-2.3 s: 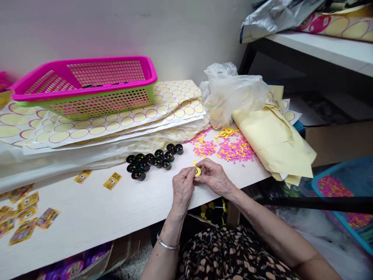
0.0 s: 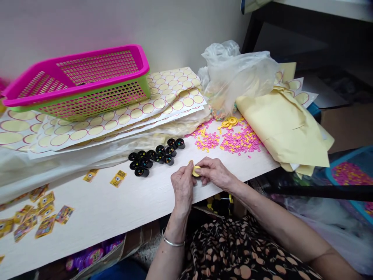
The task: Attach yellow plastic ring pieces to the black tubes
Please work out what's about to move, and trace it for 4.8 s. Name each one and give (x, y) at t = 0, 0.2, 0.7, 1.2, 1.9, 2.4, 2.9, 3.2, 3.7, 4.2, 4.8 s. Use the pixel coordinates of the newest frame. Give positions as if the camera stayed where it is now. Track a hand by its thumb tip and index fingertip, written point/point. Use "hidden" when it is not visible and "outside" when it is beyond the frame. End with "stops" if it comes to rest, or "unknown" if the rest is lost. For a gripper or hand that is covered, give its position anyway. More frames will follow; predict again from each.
black plastic tube: (195, 178) (196, 178) (198, 179) (197, 179) (232, 223) hidden hidden hidden (231, 214) hidden hidden
yellow ring with cap: (196, 170) (197, 172) (198, 174) (196, 173) (233, 222) (261, 242) (258, 232) (259, 238) (236, 218) hidden hidden
black plastic tube: (140, 171) (140, 171) (140, 171) (140, 171) (140, 171) (140, 171) (140, 171) (140, 171) (140, 171) (169, 170) (204, 168)
left hand: (194, 163)/(196, 173) (195, 164)/(195, 170) (197, 164)/(194, 171) (203, 176)/(199, 169) (243, 241)/(239, 212) (274, 263)/(269, 237) (266, 248)/(262, 229) (271, 252)/(268, 241) (224, 227)/(217, 203) unknown
right hand: (195, 170)/(195, 171) (196, 167)/(196, 171) (196, 164)/(198, 172) (198, 167)/(200, 171) (240, 206)/(224, 203) (274, 268)/(248, 227) (262, 254)/(242, 218) (259, 255)/(245, 223) (234, 230)/(220, 208) (234, 213)/(225, 211) (242, 155)/(240, 158)

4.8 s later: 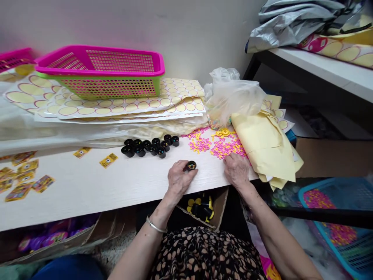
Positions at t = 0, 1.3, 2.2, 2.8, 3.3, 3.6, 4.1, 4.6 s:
yellow ring with cap: hidden hidden hidden (218, 133) (216, 132) (206, 168) (204, 167) (193, 167)
tiny pink plastic piece: hidden (203, 165) (196, 166) stops
right hand: (227, 162)/(225, 165) (204, 164)/(201, 166) (195, 166)/(192, 171) (222, 135)/(216, 132) (213, 135)/(212, 136) (206, 163)/(209, 157) (206, 170)/(204, 168) (193, 171)/(194, 168)

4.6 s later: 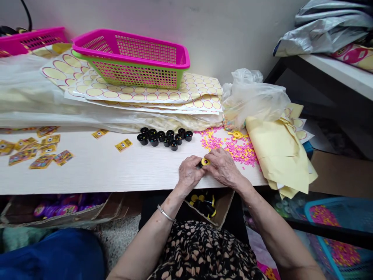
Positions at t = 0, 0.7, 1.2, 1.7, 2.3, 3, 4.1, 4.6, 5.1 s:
black plastic tube: (201, 164) (204, 166) (204, 166) (205, 166) (204, 161) (210, 173) hidden hidden (237, 213)
yellow ring with cap: (205, 162) (207, 162) (206, 163) (206, 162) (207, 157) (211, 169) (251, 224) (246, 227) (238, 225)
tiny pink plastic piece: (205, 162) hidden hidden hidden (206, 157) (211, 169) hidden hidden hidden
left hand: (206, 167)/(206, 164) (207, 158)/(208, 162) (208, 156)/(206, 164) (208, 154)/(205, 163) (210, 153)/(205, 160) (218, 179)/(216, 168) (252, 227)/(255, 223) (246, 228)/(246, 226) (231, 229)/(236, 197)
right hand: (205, 166)/(205, 164) (208, 163)/(212, 156) (207, 156)/(205, 164) (207, 156)/(206, 163) (202, 159)/(206, 161) (221, 175)/(210, 174) (245, 235)/(238, 205) (237, 236)/(232, 209) (231, 234)/(238, 204)

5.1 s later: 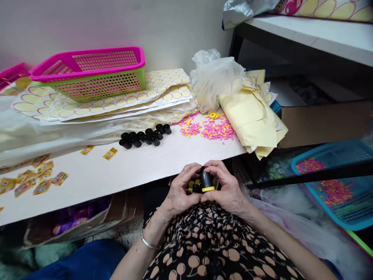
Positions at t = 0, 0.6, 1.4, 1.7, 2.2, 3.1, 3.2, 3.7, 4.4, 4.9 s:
black plastic tube: hidden hidden (153, 141) (162, 148) (185, 151) stops
left hand: (206, 195)/(204, 168) (210, 196)/(207, 176) (158, 138)/(154, 147) (165, 144)/(163, 150) (185, 150)/(180, 151) (185, 150)/(181, 152) (185, 151)/(181, 152) (186, 148)/(182, 147) stops
right hand: (202, 197)/(204, 172) (201, 197)/(199, 179) (201, 187)/(197, 187) (201, 182)/(197, 182) (194, 130)/(194, 133) (197, 144)/(194, 145) (197, 146)/(194, 146) (196, 145)/(195, 148) (194, 143)/(193, 145) (183, 144)/(184, 150)

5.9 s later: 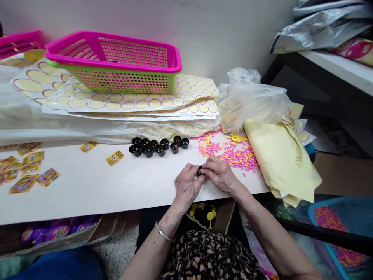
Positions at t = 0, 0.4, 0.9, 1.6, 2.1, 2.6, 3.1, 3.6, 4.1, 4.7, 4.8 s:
black plastic tube: (200, 170) (200, 170) (202, 170) (202, 173) (200, 175) (203, 178) (203, 179) (202, 178) (219, 213) hidden hidden
yellow ring with cap: hidden hidden (233, 133) (215, 170) (204, 173) (205, 173) (204, 175) (204, 174) (219, 209) (233, 235) (234, 241)
tiny pink plastic piece: hidden hidden (203, 170) (203, 173) (204, 172) (205, 173) (204, 174) (204, 175) (219, 209) hidden hidden
left hand: (203, 175)/(203, 171) (204, 174)/(203, 170) (206, 175)/(203, 171) (207, 179)/(204, 173) (202, 178)/(204, 174) (201, 167)/(204, 174) (204, 165)/(204, 172) (213, 181)/(209, 172) (227, 227)/(227, 202) (242, 257)/(243, 240) (243, 262)/(243, 242)
right hand: (203, 170)/(202, 174) (206, 166)/(206, 172) (235, 137)/(234, 137) (214, 173)/(217, 173) (203, 176)/(203, 174) (200, 178)/(201, 173) (204, 164)/(203, 170) (208, 170)/(208, 172) (226, 198)/(215, 201) (235, 253)/(219, 225) (234, 253)/(220, 229)

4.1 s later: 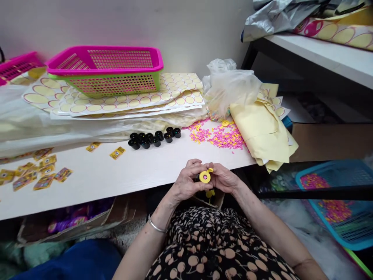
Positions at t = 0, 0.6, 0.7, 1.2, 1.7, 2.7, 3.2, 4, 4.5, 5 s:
black plastic tube: (205, 180) hidden hidden hidden (208, 188) hidden hidden hidden hidden hidden
yellow ring with cap: (205, 177) (218, 194) (219, 198) (211, 196) (210, 192) hidden hidden hidden hidden hidden
black plastic tube: (149, 137) (149, 137) (149, 137) (149, 137) (149, 137) (176, 151) (195, 153) stops
left hand: (212, 188)/(212, 171) (226, 208)/(227, 196) (226, 212)/(227, 199) (221, 218)/(218, 201) (204, 201)/(205, 182) (181, 152)/(178, 150) (197, 156)/(196, 153) (200, 157)/(196, 151) (198, 158)/(199, 153) (197, 157)/(199, 153)
right hand: (209, 166)/(203, 172) (218, 204)/(206, 188) (217, 204)/(207, 191) (211, 207)/(202, 193) (206, 199)/(199, 187) (228, 149)/(224, 151) (218, 144)/(217, 148) (208, 152)/(207, 156) (199, 151)/(197, 155) (198, 152)/(196, 157)

